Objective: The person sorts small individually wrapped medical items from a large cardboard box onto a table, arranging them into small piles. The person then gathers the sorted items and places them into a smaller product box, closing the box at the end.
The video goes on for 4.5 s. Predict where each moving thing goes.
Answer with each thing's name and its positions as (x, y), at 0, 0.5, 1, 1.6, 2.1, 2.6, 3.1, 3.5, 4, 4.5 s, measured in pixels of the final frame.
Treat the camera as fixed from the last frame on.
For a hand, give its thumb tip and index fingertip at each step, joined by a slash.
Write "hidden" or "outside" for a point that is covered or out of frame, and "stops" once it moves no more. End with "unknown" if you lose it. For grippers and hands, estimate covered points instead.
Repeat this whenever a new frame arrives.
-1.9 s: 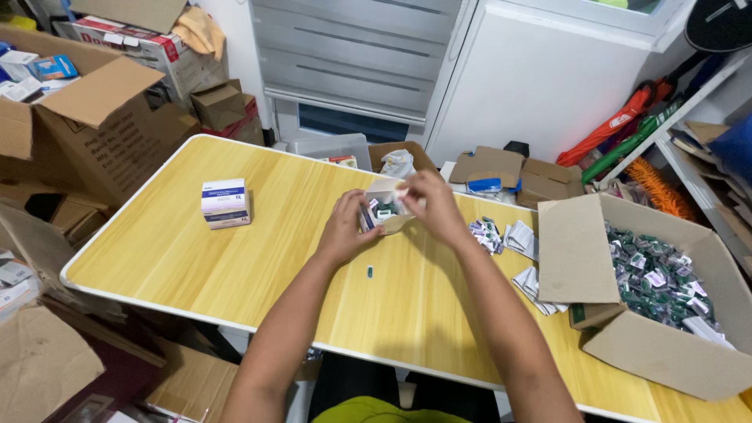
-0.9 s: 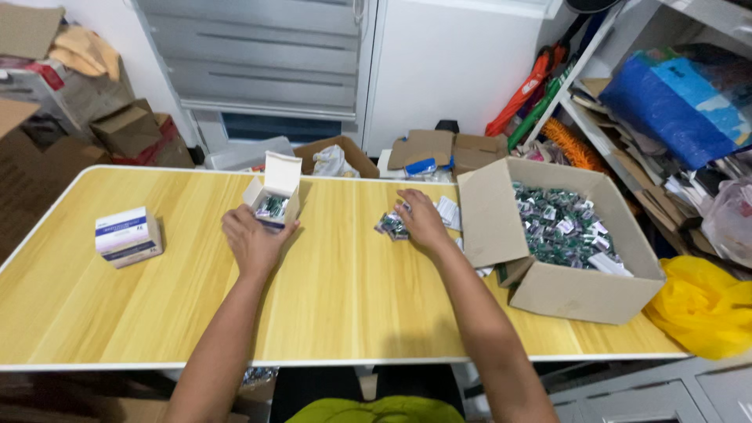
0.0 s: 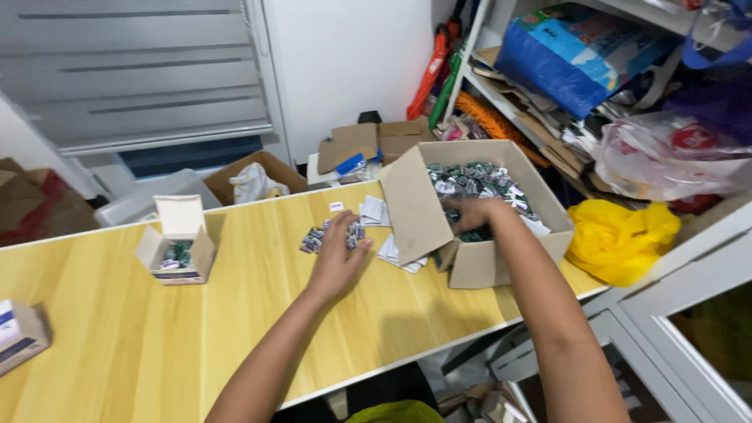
handful of wrapped capsules: hidden (467, 188) (342, 192) (302, 242) hidden hidden hidden hidden hidden hidden
left hand: (369, 240)/(355, 216) (322, 241)/(316, 226) (260, 251)/(255, 241) (292, 270)/(273, 241) (272, 270)/(270, 244) (268, 274)/(271, 267) (274, 291)/(267, 276) (243, 284)/(240, 280) (231, 288)/(221, 282) (245, 320)/(241, 309)
right hand: (449, 230)/(440, 198) (463, 204)/(459, 189) (342, 212)/(337, 194) (300, 254)/(289, 236) (316, 241)/(308, 234) (296, 267)/(293, 267) (291, 269)/(287, 266) (281, 275)/(278, 272) (284, 262)/(281, 257) (298, 287)/(292, 279)

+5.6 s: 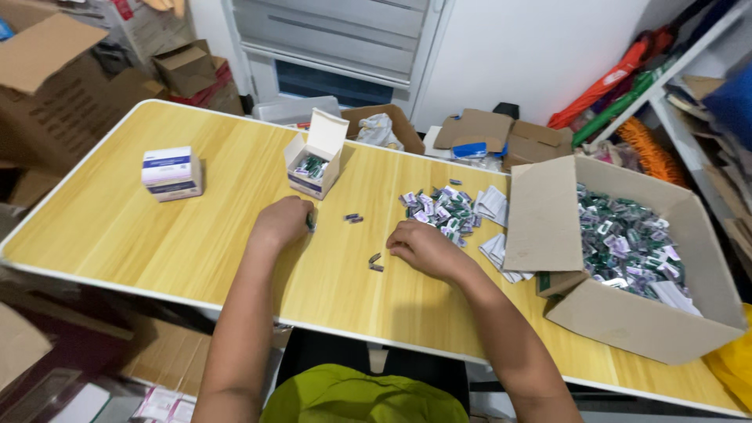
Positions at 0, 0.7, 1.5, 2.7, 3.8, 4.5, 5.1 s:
left hand: (305, 224)/(308, 220) (313, 224)/(318, 225) (301, 220)/(305, 215) (295, 216)/(299, 211) (298, 236)/(308, 224) (296, 238)/(303, 224) (321, 240)/(322, 232)
right hand: (392, 252)/(393, 247) (393, 248)/(393, 245) (393, 247)/(393, 244) (388, 250)/(386, 245) (331, 247)/(328, 236) (401, 232)/(402, 224) (398, 245)/(399, 238)

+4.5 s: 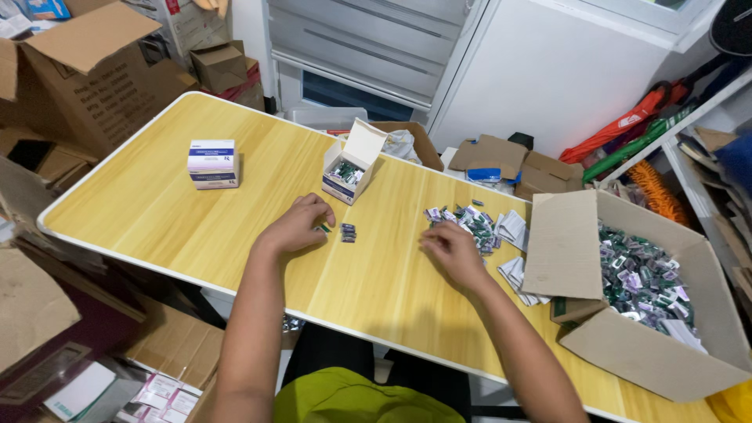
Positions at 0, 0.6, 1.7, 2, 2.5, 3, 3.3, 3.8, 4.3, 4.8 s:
left hand: (318, 238)/(327, 226) (344, 243)/(346, 235) (430, 236)/(433, 232) (424, 279)/(436, 259) (421, 260)/(414, 255) (401, 253)/(415, 247) (403, 256)/(405, 251) (407, 251)/(401, 235) (418, 248)/(416, 235) (417, 241)/(416, 232)
right hand: (423, 244)/(424, 237) (420, 257)/(421, 250) (453, 250)/(448, 249) (474, 246)/(470, 241) (453, 254)/(449, 253) (437, 280)/(432, 263) (452, 260)/(450, 251) (474, 265)/(477, 257) (465, 254)/(467, 248) (478, 261)/(471, 254)

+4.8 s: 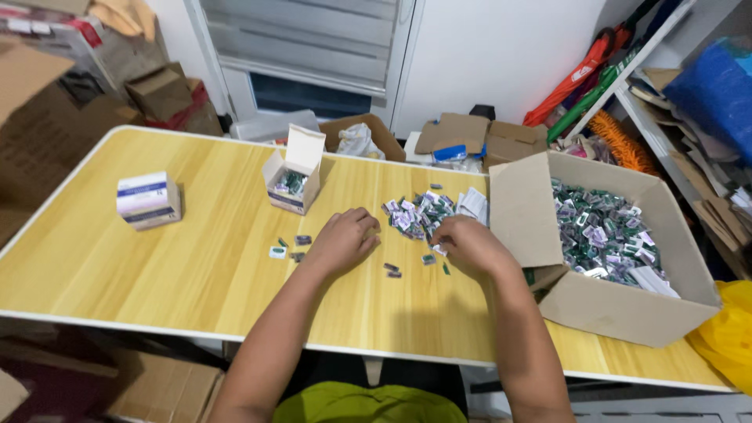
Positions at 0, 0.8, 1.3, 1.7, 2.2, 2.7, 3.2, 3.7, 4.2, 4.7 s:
green capsule in white wrapper: (429, 258) (429, 258) (429, 258) (419, 285) (353, 283) stops
capsule in purple wrapper: hidden hidden hidden hidden hidden (397, 265) (374, 280) stops
left hand: (376, 239)/(375, 231) (376, 236)/(374, 231) (374, 237)/(373, 230) (358, 224)/(356, 219) (360, 228)/(360, 223) (363, 231)/(364, 228) (333, 217)/(332, 213) (275, 247)/(278, 239) (298, 261)/(294, 252) (294, 243)/(297, 236)
right hand: (442, 247)/(434, 241) (435, 260)/(440, 259) (428, 247)/(428, 245) (423, 291)/(423, 282) (397, 257)/(398, 254) (394, 266)/(394, 261) (380, 264)/(379, 255) (376, 263)/(377, 256) (379, 261)/(379, 254) (381, 260)/(382, 253)

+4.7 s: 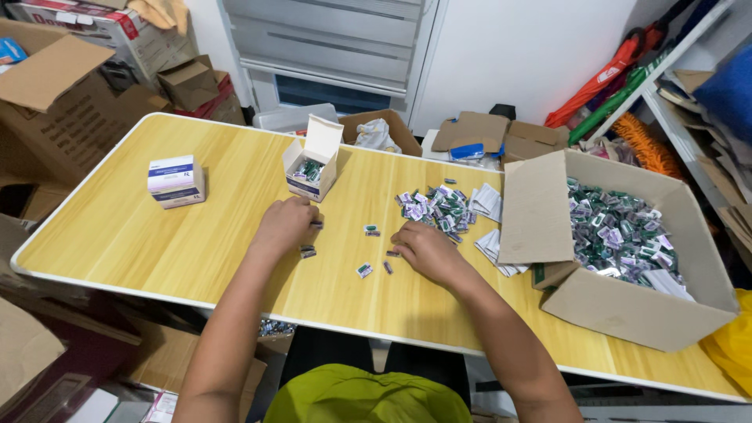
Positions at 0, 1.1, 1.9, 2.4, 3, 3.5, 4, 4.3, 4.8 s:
green capsule in white wrapper: (364, 270) (355, 264) (349, 257) (349, 257) (349, 257) (349, 257) hidden hidden hidden
capsule in purple wrapper: (388, 267) (388, 267) (388, 267) (375, 254) stops
left hand: (311, 228)/(314, 222) (359, 268)/(359, 260) (349, 261)/(350, 248) (300, 230)/(297, 219) (303, 223)/(306, 210) (305, 245)/(300, 245) (327, 240)/(326, 242) (368, 224)/(365, 223) (319, 229)/(308, 217)
right hand: (395, 249)/(396, 242) (400, 243)/(397, 239) (383, 249)/(382, 237) (380, 259)/(375, 247) stops

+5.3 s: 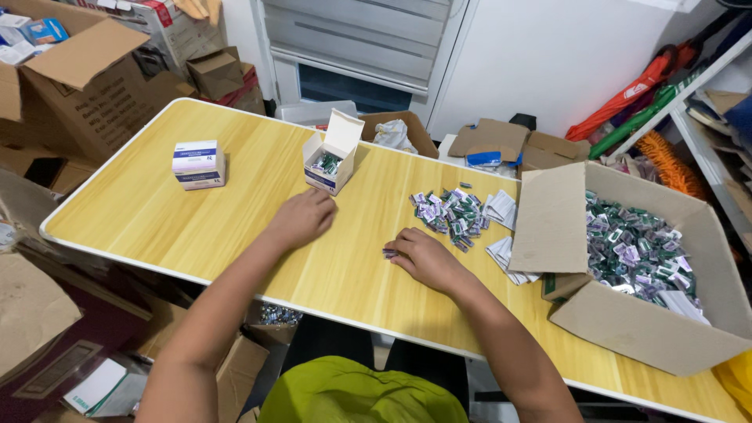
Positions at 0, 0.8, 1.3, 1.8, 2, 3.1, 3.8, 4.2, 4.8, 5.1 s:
capsule in purple wrapper: (389, 253) (439, 252) hidden hidden hidden hidden hidden hidden hidden hidden
left hand: (332, 216)/(329, 212) (390, 235)/(390, 218) (437, 264)/(432, 258) (403, 244)/(407, 240) (403, 244)/(406, 238) (408, 246)/(419, 234) (396, 242)/(400, 236) (399, 239)/(400, 228) (393, 250)/(403, 240) (403, 231)/(407, 223)
right hand: (391, 262)/(387, 250) (451, 232)/(447, 225) (476, 255)/(478, 248) (473, 247)/(472, 245) (452, 249)/(451, 245) (435, 263)/(439, 257) (410, 265)/(410, 256) (451, 230)/(451, 224) (454, 231)/(454, 225) (475, 238)/(471, 236)

